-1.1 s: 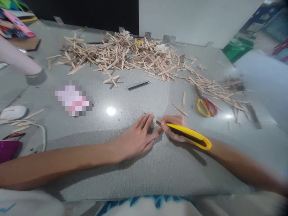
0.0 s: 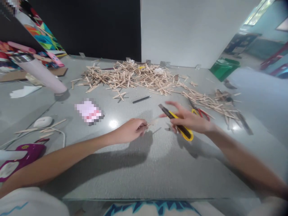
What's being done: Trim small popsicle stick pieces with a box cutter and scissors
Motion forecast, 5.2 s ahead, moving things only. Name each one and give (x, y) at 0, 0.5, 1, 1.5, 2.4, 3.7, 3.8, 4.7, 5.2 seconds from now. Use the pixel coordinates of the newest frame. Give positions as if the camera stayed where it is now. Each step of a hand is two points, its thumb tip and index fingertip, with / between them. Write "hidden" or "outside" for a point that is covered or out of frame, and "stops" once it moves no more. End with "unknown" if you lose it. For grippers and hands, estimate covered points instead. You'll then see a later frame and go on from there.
yellow and black box cutter: (177, 123) (167, 128) (167, 129) (165, 131) (163, 135) (165, 131) stops
small popsicle stick piece: (151, 124) (153, 130) (153, 131) (153, 130) (155, 131) (148, 123) (147, 122) (146, 119) (146, 119)
left hand: (146, 128)/(145, 133) (147, 131)/(144, 136) (148, 130)/(145, 136) (148, 132)/(145, 137) (146, 132)/(143, 137) (155, 125)/(147, 121) (155, 126)/(146, 121) (152, 124)/(149, 122) (152, 125)/(150, 121)
right hand: (170, 121)/(162, 105) (164, 131)/(164, 134) (166, 131)/(166, 135) (166, 131)/(170, 133) (170, 129)/(169, 131) (163, 134)/(160, 134) (163, 135)/(159, 134) (164, 136)/(158, 127) (162, 136)/(157, 127)

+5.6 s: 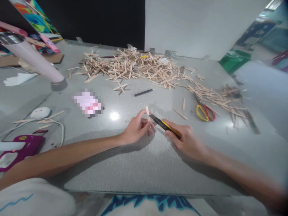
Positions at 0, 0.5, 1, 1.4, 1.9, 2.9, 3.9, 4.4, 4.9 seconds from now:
yellow and black box cutter: (166, 126) (166, 127) (166, 126) (164, 127) (162, 130) (157, 127) (161, 123) (155, 126) (161, 121)
left hand: (155, 120)/(152, 116) (155, 120)/(152, 116) (155, 120)/(152, 116) (153, 122)/(152, 116) (151, 123)/(150, 112) (152, 124)/(149, 110) (151, 124)/(150, 113) (150, 123)/(148, 112) (149, 124)/(147, 112)
right hand: (166, 131)/(160, 121) (166, 132)/(160, 122) (166, 132)/(160, 122) (167, 133)/(161, 122) (164, 137)/(158, 125) (162, 133)/(156, 124) (159, 130)/(155, 135) (160, 127)/(154, 119) (158, 128)/(155, 131)

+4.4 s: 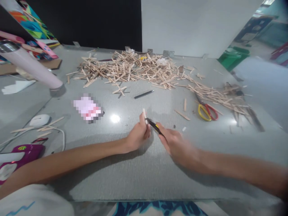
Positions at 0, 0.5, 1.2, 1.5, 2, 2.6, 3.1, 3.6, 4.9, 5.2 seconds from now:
yellow and black box cutter: (157, 128) (163, 123) (160, 128) (157, 128) (159, 127) (167, 122) (173, 133) (173, 128) (168, 130) (167, 131)
small popsicle stick piece: (145, 116) (146, 117) (146, 117) (145, 117) (146, 117) (148, 120) (151, 118) (151, 120) (149, 119) (149, 119)
left hand: (152, 126)/(149, 114) (150, 126)/(148, 114) (150, 127)/(147, 114) (150, 126)/(147, 113) (151, 127)/(148, 113) (151, 128)/(148, 114) (154, 129)/(154, 115) (156, 130)/(155, 114) (153, 129)/(151, 115) (153, 129)/(151, 114)
right hand: (162, 130)/(156, 122) (160, 131)/(157, 134) (162, 131)/(155, 128) (161, 131)/(155, 127) (162, 132)/(155, 127) (164, 128)/(164, 135) (173, 140)/(165, 127) (175, 131)/(166, 126) (169, 135)/(160, 129) (169, 135)/(161, 127)

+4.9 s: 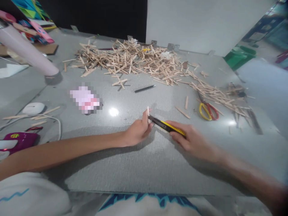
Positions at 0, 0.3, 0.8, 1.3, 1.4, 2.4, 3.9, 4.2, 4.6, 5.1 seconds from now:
yellow and black box cutter: (168, 127) (167, 128) (167, 128) (173, 124) (174, 125) (184, 132) (226, 106) (203, 120) (189, 125) (184, 130)
small popsicle stick piece: (148, 115) (149, 114) (148, 114) (150, 114) (150, 115) (153, 115) (152, 121) (160, 115) (162, 120) (160, 122)
left hand: (153, 125)/(152, 110) (152, 125)/(151, 110) (152, 125)/(151, 108) (155, 126)/(157, 108) (154, 127)/(157, 109) (156, 124)/(160, 111) (160, 125)/(159, 121) (159, 123)/(160, 122) (156, 117)/(157, 124) (155, 118)/(153, 127)
right hand: (169, 132)/(160, 125) (168, 132)/(160, 123) (167, 133)/(160, 124) (172, 128)/(163, 122) (173, 128)/(164, 124) (187, 130)/(171, 120) (230, 113)/(236, 124) (203, 128)/(204, 133) (189, 131)/(180, 123) (185, 136)/(176, 125)

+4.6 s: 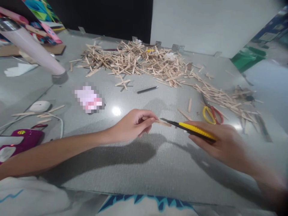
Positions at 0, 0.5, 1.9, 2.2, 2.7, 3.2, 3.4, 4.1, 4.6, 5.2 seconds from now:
yellow and black box cutter: (191, 130) (185, 134) (177, 134) (176, 135) (174, 136) (173, 136) (174, 136) (174, 132) stops
small popsicle stick piece: (164, 123) (162, 124) (161, 130) (161, 131) (161, 129) (160, 128) (160, 128) (160, 129) (160, 129) (162, 132)
left hand: (157, 119)/(158, 127) (157, 121)/(154, 130) (156, 125)/(152, 133) (155, 125)/(152, 133) (154, 125)/(152, 133) (154, 125)/(152, 133) (154, 125)/(152, 133) (153, 123)/(151, 132) (154, 124)/(150, 133) (154, 126)/(149, 134)
right hand: (191, 135)/(182, 126) (187, 141)/(178, 129) (179, 140)/(172, 132) (179, 141)/(172, 132) (180, 142)/(175, 131) (180, 142)/(175, 132) (178, 142)/(175, 132) (176, 137)/(176, 135) stops

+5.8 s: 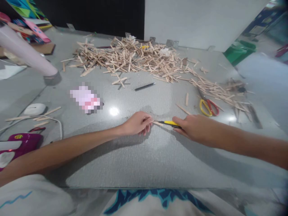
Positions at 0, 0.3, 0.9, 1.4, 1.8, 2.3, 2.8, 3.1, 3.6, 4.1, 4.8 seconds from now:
yellow and black box cutter: (171, 124) (177, 124) (173, 122) (168, 121) (167, 124) (167, 125) (167, 124) (166, 124) (172, 126) (165, 129) (174, 129)
small popsicle stick piece: (159, 124) (162, 120) (152, 112) (149, 109) (147, 110) (146, 110) (145, 109) (145, 110) (150, 114) (147, 113) (150, 118)
left hand: (155, 120)/(150, 128) (159, 117)/(156, 124) (159, 117)/(155, 116) (157, 116)/(152, 113) (155, 115)/(149, 113) (154, 115)/(149, 113) (155, 115)/(149, 113) (156, 117)/(151, 112) (158, 123)/(155, 116) (156, 122)/(154, 115) (156, 126)/(156, 117)
right hand: (174, 128)/(177, 126) (178, 129)/(181, 129) (173, 128)/(174, 128) (168, 127)/(168, 128) (168, 130)/(167, 130) (168, 131)/(167, 131) (167, 130)/(167, 130) (168, 130)/(167, 130) (170, 133)/(169, 132) (167, 133)/(167, 133) (170, 136)/(171, 140)

